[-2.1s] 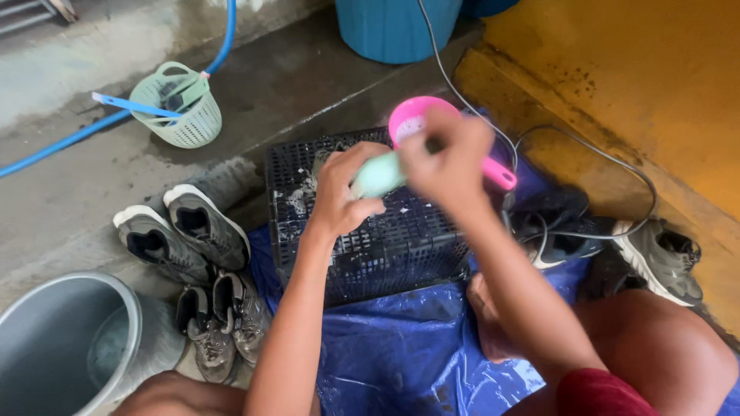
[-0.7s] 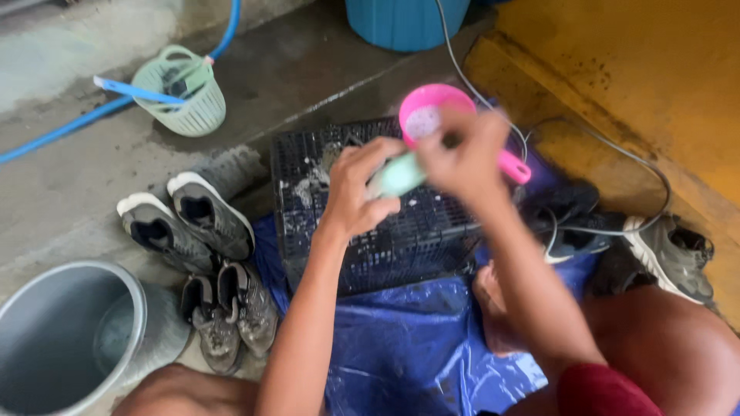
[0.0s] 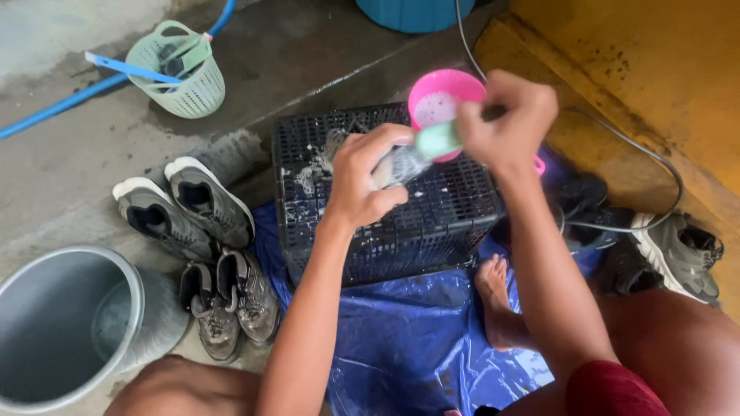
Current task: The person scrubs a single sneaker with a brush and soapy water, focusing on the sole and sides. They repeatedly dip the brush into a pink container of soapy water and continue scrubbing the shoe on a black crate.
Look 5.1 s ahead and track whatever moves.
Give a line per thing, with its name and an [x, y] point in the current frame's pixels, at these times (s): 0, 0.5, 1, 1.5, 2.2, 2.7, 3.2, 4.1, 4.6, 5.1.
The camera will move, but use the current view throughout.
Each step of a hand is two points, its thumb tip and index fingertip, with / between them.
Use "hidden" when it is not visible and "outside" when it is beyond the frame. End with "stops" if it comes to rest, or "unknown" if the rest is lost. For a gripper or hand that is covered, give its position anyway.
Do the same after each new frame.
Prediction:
soapy gray sneaker with white sole: [372, 164] [378, 142] [381, 146] [390, 144] [384, 145] [383, 147] [383, 142] [324, 166] [322, 179] [348, 204]
mint green scrub brush: [446, 138] [385, 179] [430, 134] [380, 185] [425, 144] [433, 135] [412, 153] [458, 112] [447, 91] [362, 107]
left hand: [404, 195]/[412, 144] [394, 175]/[392, 111] [391, 170]/[388, 110] [406, 166]/[400, 113] [393, 169]/[393, 109] [398, 168]/[389, 112] [396, 174]/[388, 115] [365, 179]/[350, 117] [377, 167]/[348, 113] [382, 188]/[358, 124]
right hand: [473, 107]/[485, 121] [407, 142]/[413, 152] [463, 108]/[472, 116] [410, 147]/[409, 161] [467, 103]/[470, 113] [465, 102]/[471, 111] [446, 113]/[457, 116] [479, 117]/[471, 116] [461, 107]/[459, 97] [359, 120]/[362, 109]

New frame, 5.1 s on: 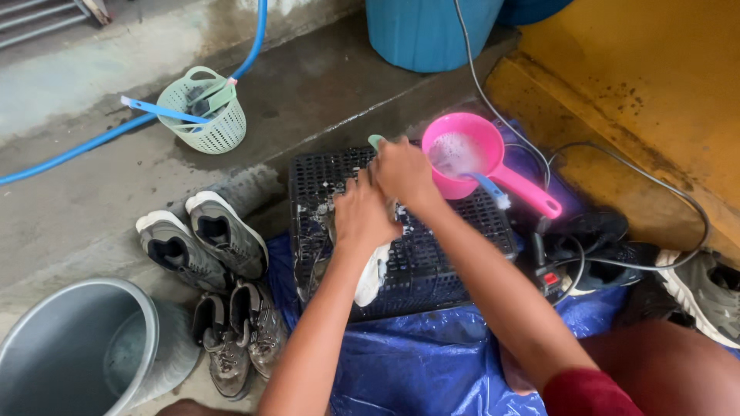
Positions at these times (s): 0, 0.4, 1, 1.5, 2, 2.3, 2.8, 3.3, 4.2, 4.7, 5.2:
soapy gray sneaker with white sole: [365, 243] [359, 241] [361, 234] [361, 238] [364, 237] [361, 239] [361, 237] [361, 239] [364, 241] [365, 233] [352, 219]
mint green scrub brush: [380, 148] [382, 161] [384, 177] [384, 159] [385, 150] [386, 166] [381, 181] [380, 155] [388, 159] [396, 169] [446, 151]
left hand: [400, 227]/[376, 164] [382, 216]/[366, 158] [382, 211]/[363, 161] [391, 221]/[373, 161] [393, 222]/[375, 159] [384, 214]/[371, 163] [381, 208]/[367, 162] [393, 223]/[370, 159] [393, 226]/[376, 162] [395, 224]/[374, 159] [377, 206]/[344, 138]
right hand: [378, 160]/[380, 150] [381, 183]/[385, 163] [387, 205]/[387, 176] [386, 180]/[384, 164] [386, 162]/[388, 164] [387, 197]/[389, 167] [387, 206]/[384, 186] [382, 174]/[382, 158] [388, 179]/[387, 163] [399, 194]/[400, 173] [442, 162]/[453, 156]

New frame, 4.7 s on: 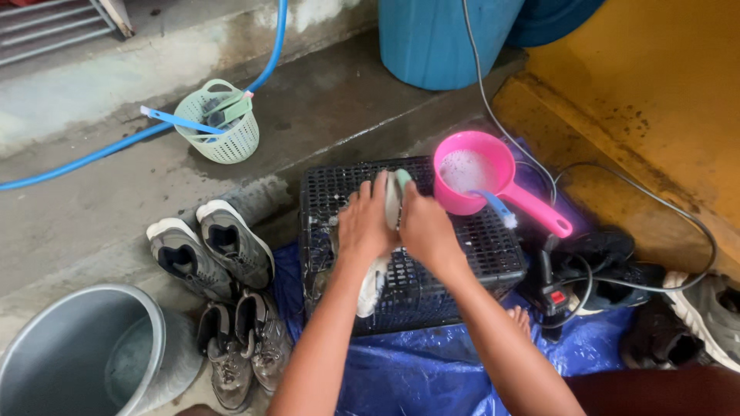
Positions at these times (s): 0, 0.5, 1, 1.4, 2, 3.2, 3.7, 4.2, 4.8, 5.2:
soapy gray sneaker with white sole: [372, 246] [360, 232] [381, 236] [377, 238] [379, 237] [378, 235] [377, 235] [380, 235] [378, 239] [369, 225]
mint green scrub brush: [404, 184] [453, 167] [399, 193] [380, 168] [390, 179] [400, 196] [403, 203] [405, 209] [388, 183] [395, 183]
left hand: [402, 237]/[383, 173] [385, 220]/[354, 152] [415, 242]/[366, 178] [412, 246]/[365, 189] [410, 242]/[364, 188] [409, 240]/[366, 187] [407, 242]/[366, 187] [403, 243]/[368, 187] [391, 219]/[371, 184] [353, 223]/[380, 193]
right hand: [407, 208]/[407, 188] [449, 178]/[459, 173] [403, 214]/[400, 191] [387, 184]/[379, 166] [395, 201]/[389, 175] [404, 221]/[401, 195] [409, 224]/[400, 199] [406, 222]/[399, 197] [397, 202]/[390, 181] [410, 195]/[400, 182]

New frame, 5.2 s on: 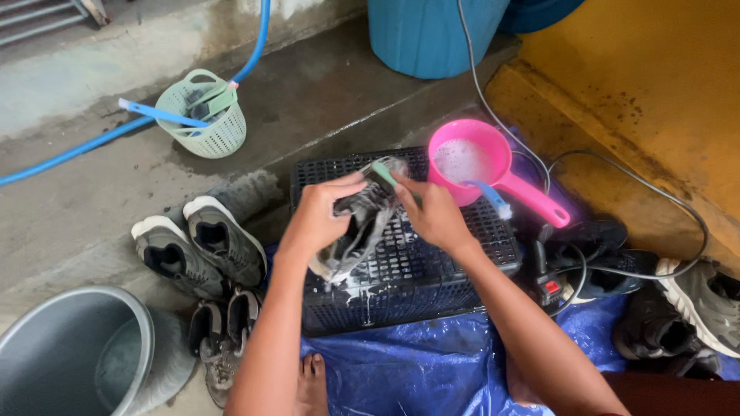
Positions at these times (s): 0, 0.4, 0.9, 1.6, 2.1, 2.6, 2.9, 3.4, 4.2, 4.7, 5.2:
soapy gray sneaker with white sole: [360, 220] [364, 218] [356, 222] [358, 218] [373, 229] [380, 226] [377, 227] [372, 231] [374, 230] [381, 226] [374, 231]
mint green scrub brush: [386, 176] [374, 188] [386, 174] [382, 177] [388, 202] [392, 194] [393, 204] [379, 209] [359, 218] [394, 212] [363, 217]
left hand: [343, 218]/[371, 186] [342, 216]/[356, 199] [344, 230]/[328, 232] [357, 206]/[351, 208] [362, 226]/[352, 233] [361, 222]/[365, 208] [359, 222]/[356, 200] [359, 217]/[356, 205] [357, 234]/[344, 168] [359, 237]/[362, 204] [358, 237]/[361, 196]
right hand: [402, 188]/[391, 174] [385, 207]/[378, 199] [379, 186]/[377, 176] [395, 187]/[389, 173] [407, 197]/[411, 210] [410, 192]/[417, 213] [411, 197]/[420, 217] [398, 201]/[404, 217] [380, 204]/[390, 221] [414, 201]/[411, 205] [383, 205]/[390, 217]

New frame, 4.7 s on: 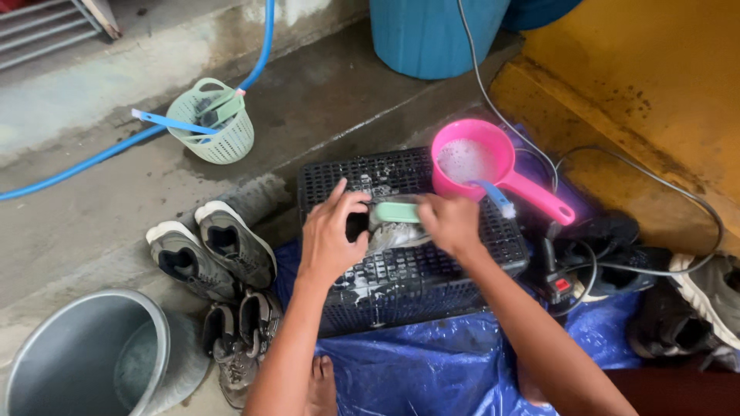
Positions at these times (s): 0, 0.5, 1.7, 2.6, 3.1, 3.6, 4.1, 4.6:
soapy gray sneaker with white sole: [387, 226] [380, 231] [359, 219] stops
mint green scrub brush: [400, 213] [370, 218] [472, 159] [374, 161] [376, 175] [382, 198] [380, 184] [389, 156]
left hand: [366, 237]/[369, 204] [365, 238]/[367, 197] [336, 206]/[359, 181] [359, 187]/[357, 192] [360, 189]/[358, 194] [355, 189]/[355, 195] [345, 182]/[350, 189] [337, 187]/[335, 189]
right hand: [419, 201]/[417, 205] [389, 205]/[396, 217] [489, 160]/[498, 167] [381, 179]/[384, 163] [376, 192]/[382, 185] [385, 217]/[385, 213] [385, 193]/[384, 187] [373, 184]/[392, 149]

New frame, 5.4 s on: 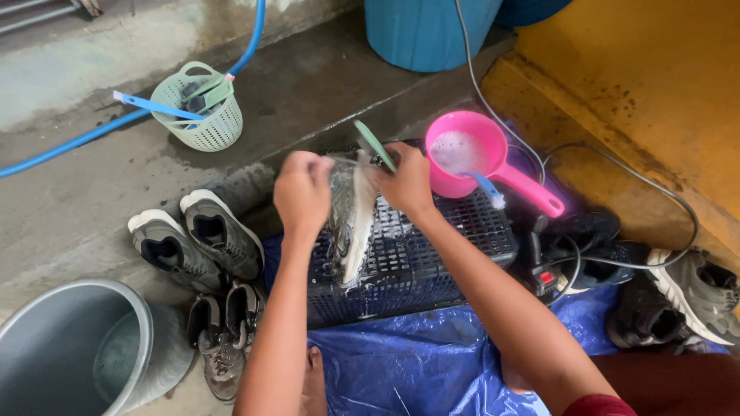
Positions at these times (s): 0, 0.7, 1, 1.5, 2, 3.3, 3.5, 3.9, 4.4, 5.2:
soapy gray sneaker with white sole: [351, 216] [351, 210] [352, 197] [335, 191] [332, 197] [335, 191] [333, 187] [338, 194] [356, 201] [376, 181]
mint green scrub brush: [376, 147] [427, 153] [448, 156] [391, 192] [395, 198] [422, 224] [408, 203] [404, 223] [471, 144] [459, 158]
left hand: [330, 159]/[321, 164] [377, 251]/[358, 166] [395, 208]/[320, 161] [373, 172]/[366, 175] [372, 171]/[364, 177] [374, 161]/[371, 175] [376, 166]/[372, 175] [373, 177]/[376, 188] [403, 206]/[319, 160] [359, 195]/[336, 166]
right hand: [369, 168]/[377, 148] [451, 171]/[467, 164] [446, 159]/[462, 153] [410, 209]/[405, 211] [412, 215]/[414, 215] [443, 230]/[449, 240] [431, 214]/[434, 225] [427, 226]/[431, 237] [480, 143]/[498, 143] [459, 171]/[449, 162]

